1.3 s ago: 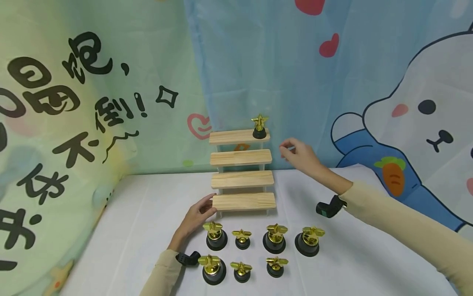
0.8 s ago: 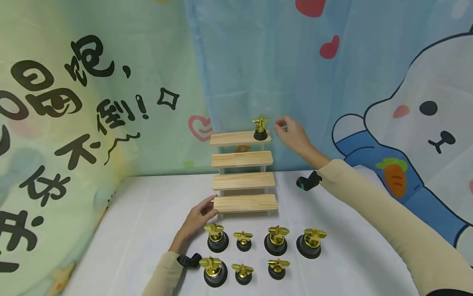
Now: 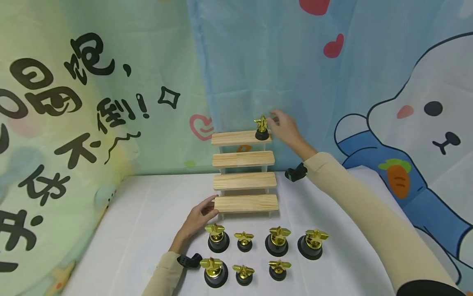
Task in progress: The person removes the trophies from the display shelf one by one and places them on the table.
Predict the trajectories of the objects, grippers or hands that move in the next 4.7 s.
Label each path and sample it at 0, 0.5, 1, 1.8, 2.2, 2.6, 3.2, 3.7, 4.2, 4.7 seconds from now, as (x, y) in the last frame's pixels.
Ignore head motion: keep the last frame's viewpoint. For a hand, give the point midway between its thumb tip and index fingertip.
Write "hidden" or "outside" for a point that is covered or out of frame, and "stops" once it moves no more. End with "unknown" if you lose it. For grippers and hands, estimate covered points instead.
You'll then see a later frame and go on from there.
small gold star trophy: (262, 129) (262, 128) (264, 130) (275, 171) (287, 196) (294, 221) (311, 243) (322, 261) (316, 267) (312, 271)
right hand: (276, 116) (274, 120) (276, 122) (290, 161) (302, 185) (310, 209) (325, 232) (337, 247) (329, 257) (325, 261)

